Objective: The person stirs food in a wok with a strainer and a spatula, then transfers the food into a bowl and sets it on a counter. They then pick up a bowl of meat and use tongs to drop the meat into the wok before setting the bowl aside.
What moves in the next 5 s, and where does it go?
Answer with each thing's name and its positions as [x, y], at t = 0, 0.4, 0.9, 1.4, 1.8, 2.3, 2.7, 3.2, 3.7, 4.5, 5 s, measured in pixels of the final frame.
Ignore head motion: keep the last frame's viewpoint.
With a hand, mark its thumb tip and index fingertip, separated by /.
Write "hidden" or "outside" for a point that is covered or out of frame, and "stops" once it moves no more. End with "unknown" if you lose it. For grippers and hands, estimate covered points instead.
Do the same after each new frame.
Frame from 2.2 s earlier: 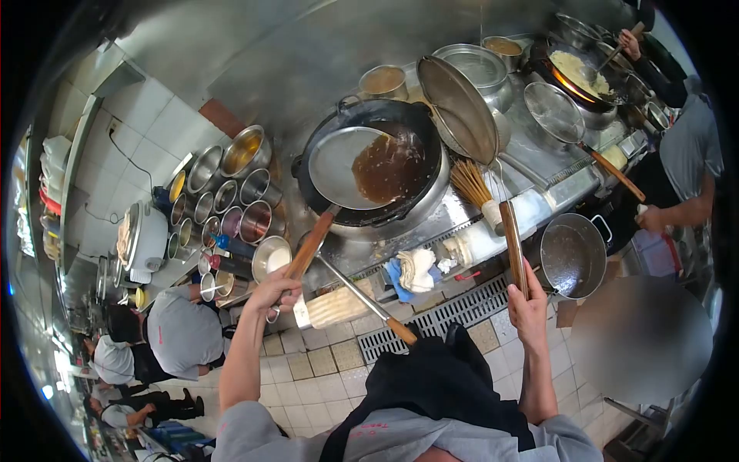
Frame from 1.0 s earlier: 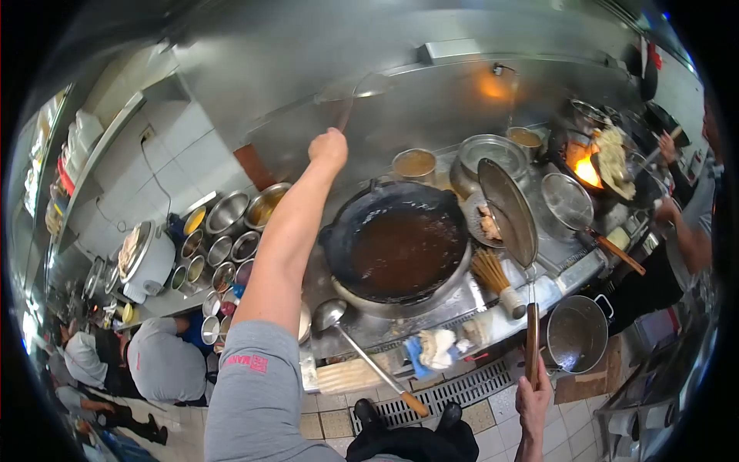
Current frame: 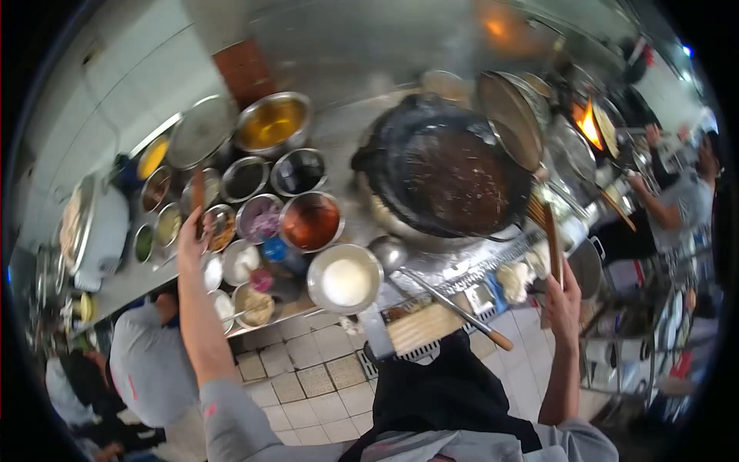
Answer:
large wire strainer with wooden handle: [513, 125] [563, 106] hidden hidden hidden [568, 182] [602, 159] [628, 160] [621, 176] [613, 170] [597, 174]
steel bowl for fish: hidden hidden hidden outside outside outside [577, 364] [590, 181] [594, 178] [600, 192] [603, 260]
orange fish fillet piece: hidden hidden hidden outside outside outside [544, 385] [549, 177] [559, 172] [589, 174] [546, 183]
orange fish fillet piece: hidden hidden hidden outside outside outside [563, 357] [572, 176] [572, 180] [562, 192] [554, 267]
left hand: [199, 206]/[201, 214] [177, 258]/[166, 249] [453, 453]/outside outside outside outside [559, 394]/[549, 390] [570, 187]/[567, 184] [575, 171]/[571, 172] [575, 198]/[574, 199] [578, 290]/[576, 288]
right hand: [551, 277]/[559, 254] [586, 218]/[590, 200] [564, 150]/[558, 136] [558, 235]/[552, 215] [582, 238]/[577, 218] [596, 232]/[588, 218] [621, 237]/[613, 221] [643, 243]/[636, 231] [635, 247]/[628, 244] [640, 238]/[635, 236] [627, 229]/[624, 231]

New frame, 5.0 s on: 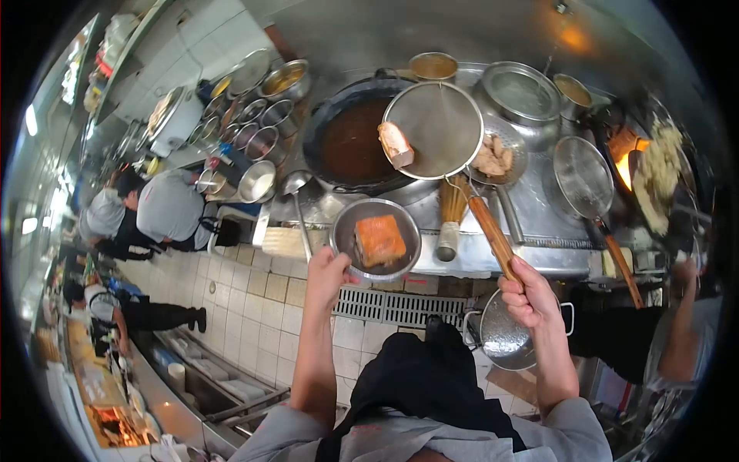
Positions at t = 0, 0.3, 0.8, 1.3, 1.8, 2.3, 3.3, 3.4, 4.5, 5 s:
large wire strainer with wooden handle: [434, 134] [353, 151] [308, 130] [391, 143] [566, 196] [585, 198] [360, 107] hidden hidden [437, 130]
steel bowl for fish: [375, 239] [318, 315] [295, 349] [324, 296] [477, 182] [488, 190] [333, 421] [334, 419] outside outside
steel bowl for fish: outside outside outside outside outside outside outside outside outside [245, 457]
orange fish fillet piece: [396, 144] [338, 163] [335, 146] [343, 139] [343, 139] [343, 139] [343, 139] hidden hidden hidden
orange fish fillet piece: [380, 240] [323, 314] [299, 348] [341, 276] [475, 158] [521, 174] [358, 117] stops
orange fish fillet piece with grey skin: outside outside outside outside outside outside outside outside outside [246, 459]
left hand: [346, 258]/[349, 257] [291, 340]/[294, 334] [272, 376]/[274, 369] [301, 324]/[303, 321] [457, 190]/[455, 193] [481, 193]/[475, 194] [327, 451]/[326, 445] [325, 452]/[325, 446] outside outside
right hand: [516, 259]/[509, 258] [431, 220]/[429, 227] [366, 191]/[371, 188] [449, 259]/[455, 241] [555, 326]/[552, 314] [586, 309]/[581, 305] [407, 151]/[411, 158] [408, 151]/[409, 144] [460, 184]/[462, 168] [489, 235]/[490, 227]

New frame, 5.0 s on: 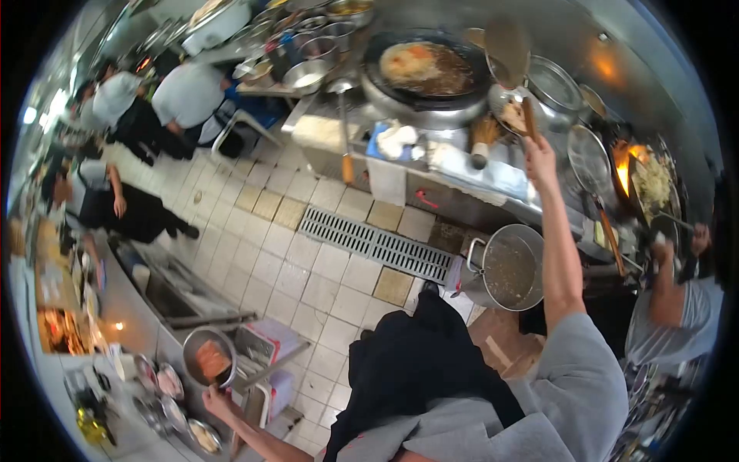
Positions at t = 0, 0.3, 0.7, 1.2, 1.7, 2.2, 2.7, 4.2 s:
large wire strainer with wooden handle: [508, 55] [562, 103] [589, 136] [592, 140] [605, 139] [601, 163] [592, 158] [464, 64]
steel bowl for fish: [210, 357] [439, 157] [530, 118] [533, 126] [557, 115] [565, 123] [546, 112] [255, 317]
orange fish fillet piece with grey skin: [211, 359] [429, 163] [544, 127] [530, 134] [561, 142] [595, 152] [581, 140] [425, 67]
left hand: [214, 382]/[215, 387] [409, 167]/[410, 168] [523, 110]/[515, 106] [528, 120]/[522, 121] [563, 115]/[556, 112] [576, 127]/[572, 123] [536, 110]/[530, 108] [257, 339]/[257, 346]
right hand: [528, 137]/[528, 135] [559, 198]/[554, 194] [579, 226]/[574, 220] [587, 233]/[581, 226] [592, 233]/[588, 225] [585, 234]/[581, 231] [584, 233]/[580, 234] [490, 85]/[490, 89]

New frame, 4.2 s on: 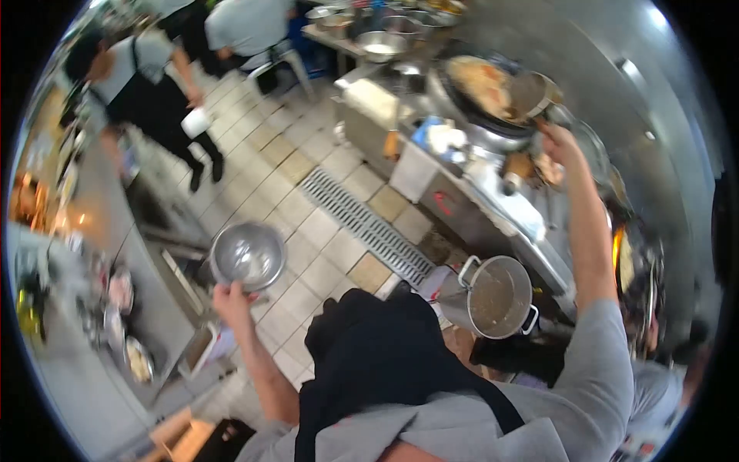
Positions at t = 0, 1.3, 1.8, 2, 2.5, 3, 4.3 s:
large wire strainer with wooden handle: [530, 96] hidden hidden [512, 80] [499, 90] [499, 94] [492, 91]
steel bowl for fish: [248, 256] [219, 318] [222, 300] [223, 293] [220, 308] [226, 291] [226, 286]
left hand: [238, 281]/[235, 288] [206, 342]/[206, 346] [207, 321]/[205, 326] [209, 314]/[205, 321] [210, 329]/[206, 334] [213, 313]/[210, 318] [215, 307]/[213, 314]
right hand: [544, 124]/[544, 127] [503, 108]/[504, 94] [517, 126]/[520, 120] [500, 119]/[505, 115] [462, 112]/[470, 110] [473, 146]/[483, 139] [482, 147]/[505, 156]

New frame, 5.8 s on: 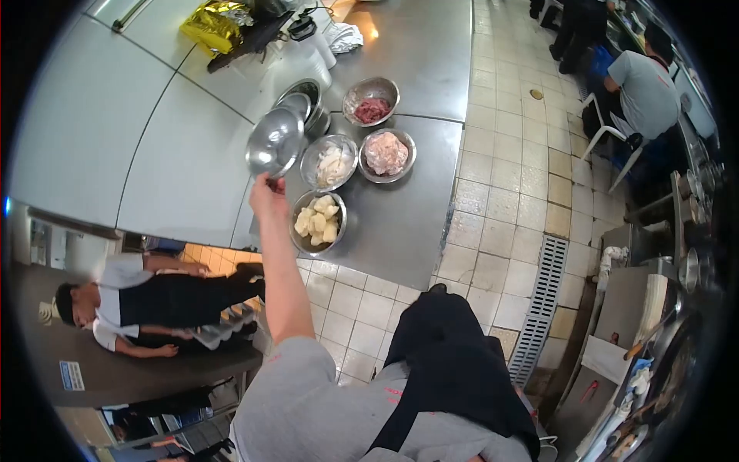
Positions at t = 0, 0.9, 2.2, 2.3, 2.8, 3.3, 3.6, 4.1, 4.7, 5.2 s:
steel bowl for fish: [275, 142] [300, 117] [300, 117] [300, 117] [300, 117] hidden hidden hidden hidden hidden
steel bowl of red meat: [371, 102] [378, 103] [523, 166] [568, 213] [644, 267] [688, 265] [697, 277] [710, 284] [710, 294] [708, 290]
long metal tongs: hidden hidden [524, 438] [523, 437] [546, 454] [624, 455] hidden hidden hidden hidden
left hand: [265, 175]/[267, 178] [357, 115]/[363, 118] [478, 171]/[483, 171] [524, 213]/[528, 213] [622, 254]/[621, 255] [676, 249]/[674, 249] [686, 267]/[684, 267] [700, 277]/[698, 274] [702, 288]/[701, 287] [700, 283]/[698, 281]
right hand: [510, 377]/[518, 375] [497, 395]/[503, 398] [534, 449]/[534, 451] [535, 448]/[534, 449] outside [607, 456]/[603, 460] [672, 380]/[662, 385] unknown

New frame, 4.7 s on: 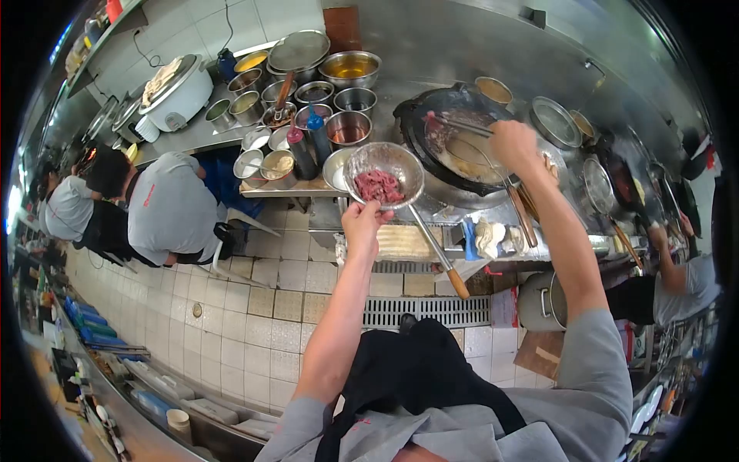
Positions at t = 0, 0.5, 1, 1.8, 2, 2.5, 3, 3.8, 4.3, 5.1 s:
steel bowl of red meat: [383, 176] [380, 196] [391, 184] [381, 190] [385, 182] [396, 164] [387, 186] [390, 174] [380, 182] [392, 169]
long metal tongs: [464, 125] [470, 117] [451, 190] [467, 111] [462, 158] [480, 126] [476, 108] [482, 133] [467, 125] [463, 132]
left hand: [376, 201]/[374, 204] [370, 220]/[368, 227] [381, 211]/[379, 217] [371, 214]/[368, 219] [376, 208]/[373, 214] [384, 189]/[383, 192] [374, 208]/[372, 214] [380, 200]/[379, 203] [371, 208]/[369, 213] [382, 194]/[380, 196]
right hand: [498, 139]/[499, 137] [502, 137]/[504, 128] [501, 204]/[498, 186] [498, 132]/[500, 124] [506, 175]/[505, 157] [524, 149]/[524, 134] [497, 128]/[502, 125] [523, 155]/[522, 143] [504, 148]/[507, 135] [492, 142]/[495, 138]

